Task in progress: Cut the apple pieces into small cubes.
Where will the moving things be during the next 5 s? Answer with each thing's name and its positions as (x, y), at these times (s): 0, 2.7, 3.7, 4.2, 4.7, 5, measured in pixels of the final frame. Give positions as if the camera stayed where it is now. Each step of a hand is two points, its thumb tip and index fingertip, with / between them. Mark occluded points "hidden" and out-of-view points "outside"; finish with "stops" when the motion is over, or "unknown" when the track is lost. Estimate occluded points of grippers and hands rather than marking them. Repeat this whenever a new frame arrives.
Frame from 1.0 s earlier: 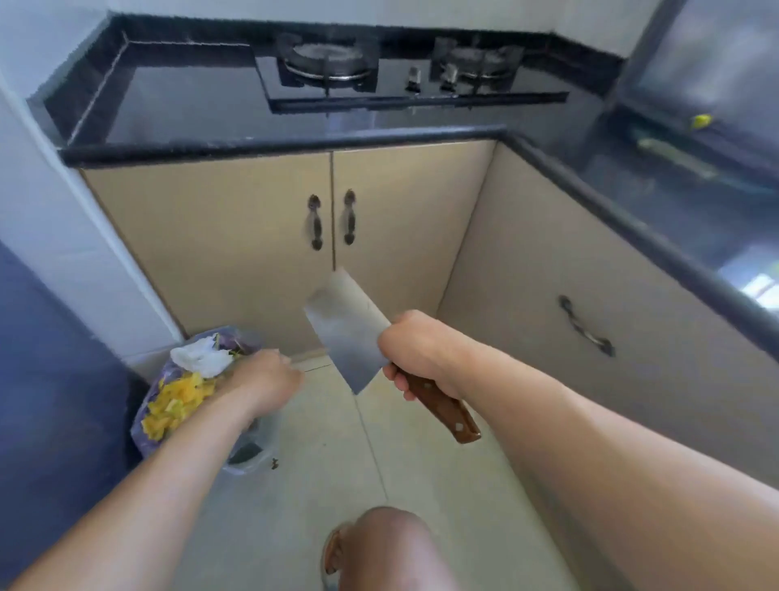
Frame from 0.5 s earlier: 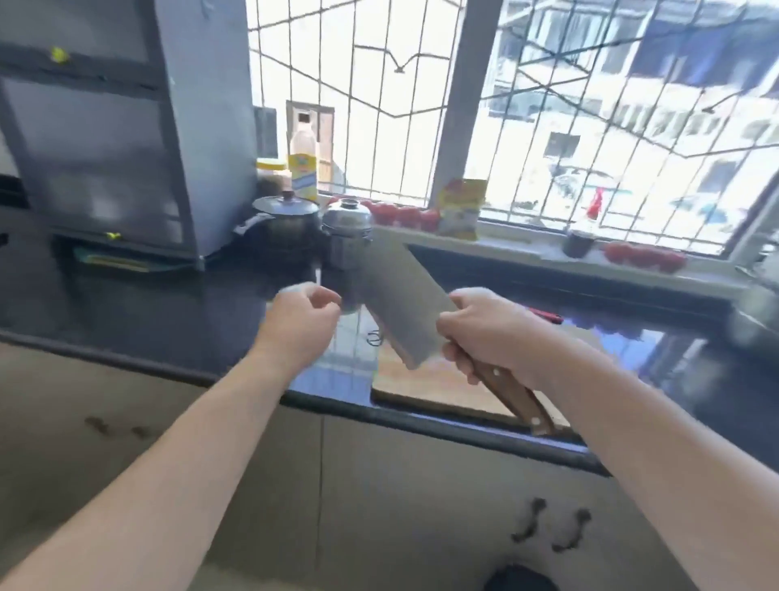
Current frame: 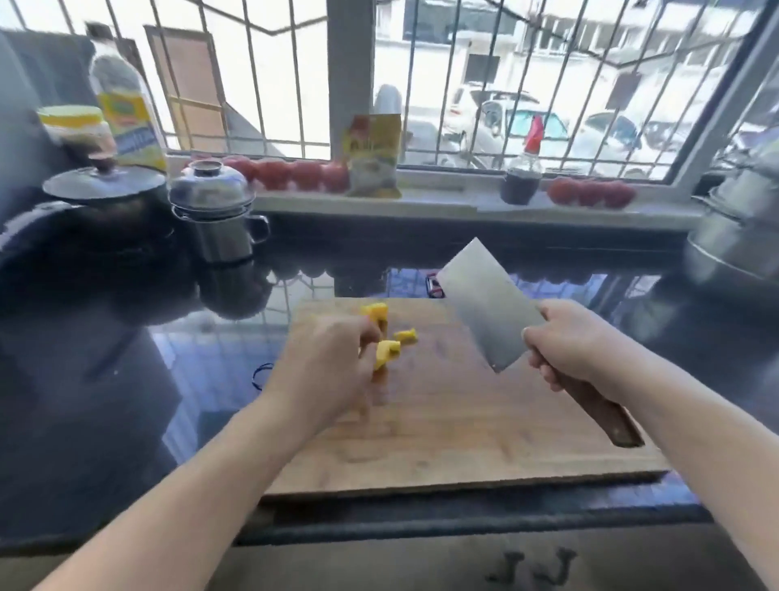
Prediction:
steel cleaver with wooden handle: (499, 311) (497, 348) (495, 346) (518, 357) (517, 335) (524, 371)
small yellow peeled apple piece: hidden (515, 385) (510, 381) (507, 380) (534, 345) (535, 343)
left hand: (371, 338)/(376, 345) (499, 387)/(504, 384) (500, 385)/(501, 390) (457, 342)/(455, 366) (432, 300)/(448, 298) (535, 331)/(555, 348)
right hand: (540, 336)/(521, 337) (542, 385)/(541, 385) (536, 375)/(548, 382) (553, 368)/(578, 384) (575, 342)/(572, 347) (625, 379)/(606, 380)

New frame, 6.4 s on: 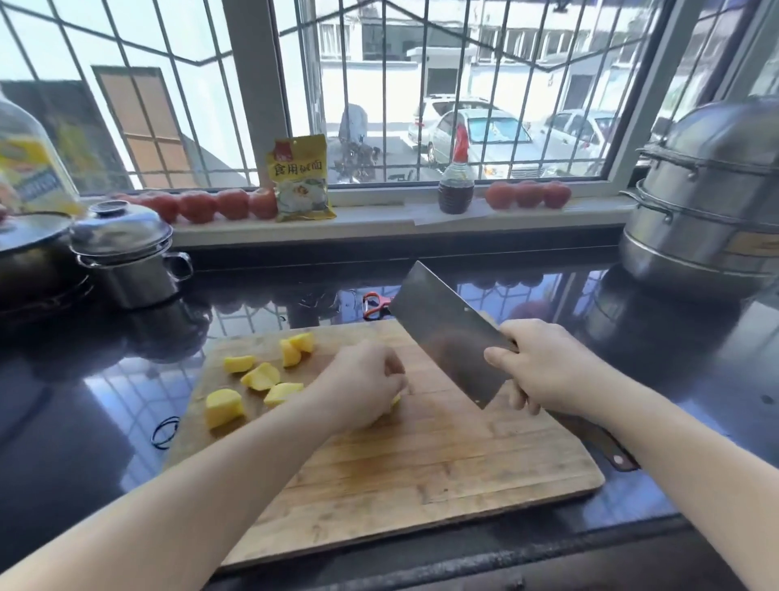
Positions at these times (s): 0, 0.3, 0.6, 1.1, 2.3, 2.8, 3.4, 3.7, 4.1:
steel cleaver with wooden handle: (460, 338) (447, 354) (439, 344) (448, 356) (462, 358) (463, 358) (423, 379) (420, 382) (413, 367)
small yellow peeled apple piece: (398, 396) (385, 393) (395, 396) (406, 415) (427, 400) (428, 401) (432, 416) stops
left hand: (397, 374)/(400, 375) (369, 400)/(377, 396) (397, 388)/(391, 386) (398, 418)/(414, 401) (423, 377)/(418, 391) (418, 393)/(425, 390) (420, 425)/(430, 423) (420, 430)/(433, 419) (420, 436)/(434, 418)
right hand: (497, 352)/(504, 365) (480, 359)/(490, 381) (480, 349)/(494, 368) (488, 361)/(500, 384) (498, 359)/(505, 380) (499, 360)/(503, 380) (461, 394)/(471, 402) (469, 417)/(470, 421) (443, 384)/(455, 393)

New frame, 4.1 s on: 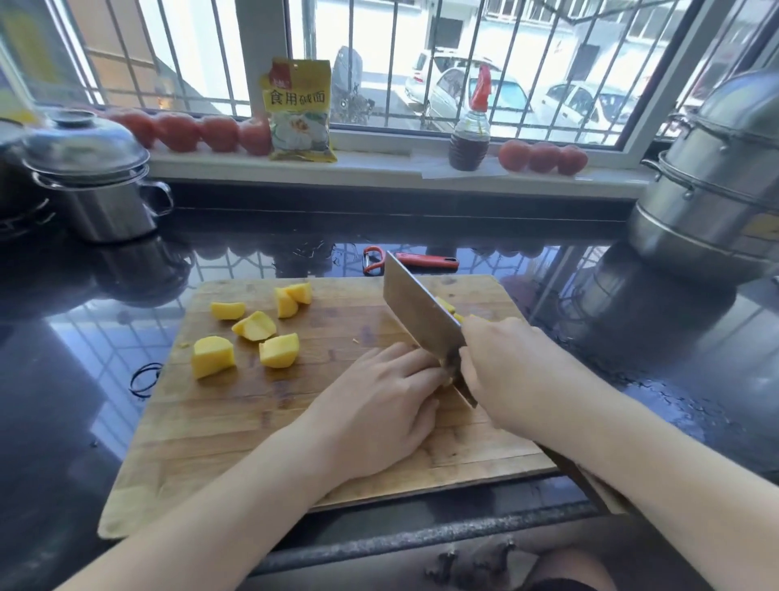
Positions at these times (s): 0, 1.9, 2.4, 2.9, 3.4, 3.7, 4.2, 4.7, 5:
steel cleaver with wooden handle: (432, 327) (439, 340) (464, 311) (444, 299) (472, 237) (450, 299) (459, 354) (435, 268) (409, 264)
small yellow peeled apple piece: (446, 379) hidden (483, 322) stops
large yellow peeled apple chunk: (279, 351) (279, 351) (279, 351) (279, 351) (279, 351) (279, 351) (279, 351) (279, 351) (306, 349)
left hand: (432, 400)/(445, 382) (436, 397)/(446, 380) (400, 361)/(407, 368) (342, 315)/(360, 323) (364, 318)/(376, 331) (300, 279)/(323, 260) (444, 293)/(467, 294) (247, 334)/(271, 326) (301, 353)/(305, 337)
right hand: (463, 347)/(477, 357) (482, 377)/(494, 380) (506, 327)/(517, 350) (493, 301)/(505, 316) (520, 244)/(534, 258) (528, 312)/(521, 315) (552, 358)/(539, 352) (475, 311)/(469, 321) (458, 300)/(444, 313)

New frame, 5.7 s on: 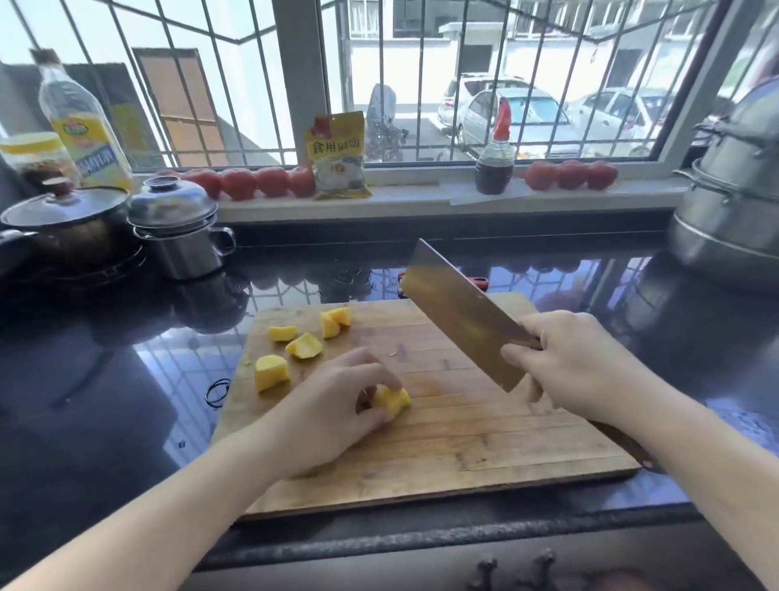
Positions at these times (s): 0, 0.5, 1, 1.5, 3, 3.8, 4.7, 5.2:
steel cleaver with wooden handle: (477, 320) (454, 364) (442, 369) (441, 359) (410, 336) (416, 372) (430, 360) (444, 381)
large yellow peeled apple chunk: (391, 400) (436, 394) (432, 393) (432, 391) (433, 361) (425, 372) stops
left hand: (393, 413)/(405, 391) (428, 401)/(433, 396) (425, 401)/(433, 395) (424, 402)/(429, 394) (409, 399)/(415, 400) (413, 404)/(424, 401) (413, 402)/(422, 385) (417, 404)/(422, 387)
right hand: (504, 345)/(507, 359) (491, 375)/(498, 385) (483, 396)/(492, 400) (477, 375)/(505, 391) (466, 371)/(449, 369) (497, 428)/(473, 391) (494, 400)/(474, 383) (532, 448)/(504, 426)

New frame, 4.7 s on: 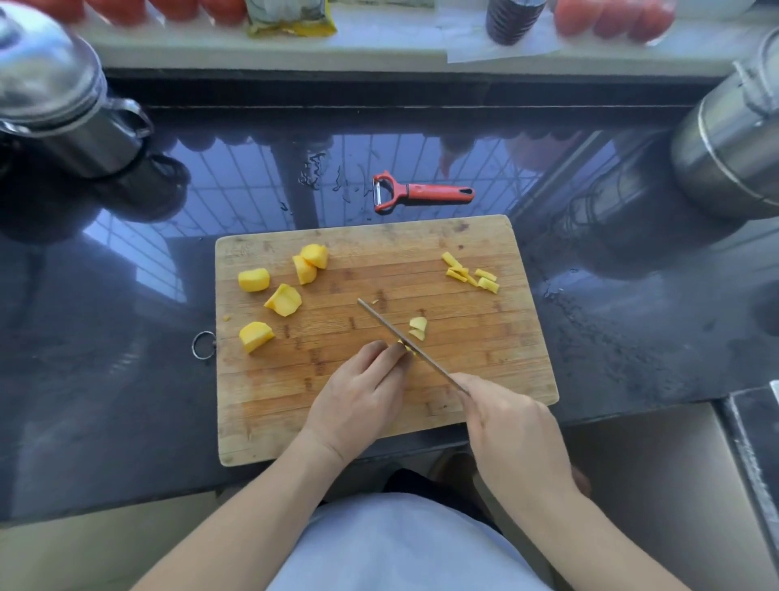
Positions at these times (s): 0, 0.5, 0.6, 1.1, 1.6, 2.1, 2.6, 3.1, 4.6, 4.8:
steel cleaver with wooden handle: (414, 346) (423, 358) (410, 344) (422, 353) (425, 356) (434, 338) (419, 355) (407, 333) (422, 366) (425, 371)
left hand: (394, 370)/(403, 353) (398, 373)/(402, 353) (398, 372)/(403, 352) (399, 375)/(401, 353) (397, 373)/(404, 353) (392, 391)/(397, 355) stops
right hand: (464, 394)/(450, 377) (485, 425)/(468, 415) (462, 396)/(451, 395) (467, 397)/(455, 392) (480, 410)/(471, 416) (471, 379)/(467, 389) (464, 398)/(462, 411) (440, 370)/(441, 387) (471, 415)/(475, 438) (478, 418)/(483, 441)

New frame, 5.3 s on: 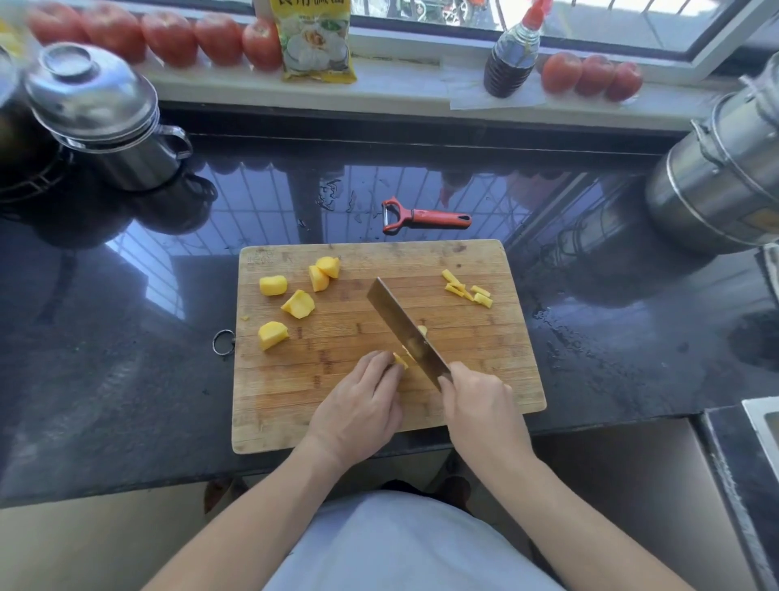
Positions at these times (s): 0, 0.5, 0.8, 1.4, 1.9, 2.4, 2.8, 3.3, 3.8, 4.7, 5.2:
steel cleaver with wooden handle: (413, 336) (417, 364) (397, 346) (430, 330) (419, 343) (414, 361) (392, 331) (411, 355) (409, 358) (420, 317) (425, 351)
large yellow peeled apple chunk: (400, 361) (400, 359) (400, 357) (402, 365) (404, 362) (397, 362) (397, 362) (397, 365) (394, 362) (400, 359) (442, 326)
left hand: (390, 387)/(395, 363) (393, 387)/(397, 360) (393, 389)/(402, 359) (390, 367)/(397, 352) (391, 363)/(398, 388) (393, 371)/(406, 390) (398, 368)/(410, 385) (390, 365)/(403, 374) (391, 365)/(406, 379) (399, 361)/(396, 370) (427, 351)/(442, 348)
right hand: (440, 372)/(443, 390) (457, 406)/(458, 422) (438, 386)/(435, 396) (461, 365)/(464, 384) (448, 382)/(449, 402) (455, 402)/(455, 424) (428, 371)/(424, 387) (446, 393)/(449, 413) (447, 397)/(445, 412) (453, 348)/(454, 362) (496, 375)/(480, 365)

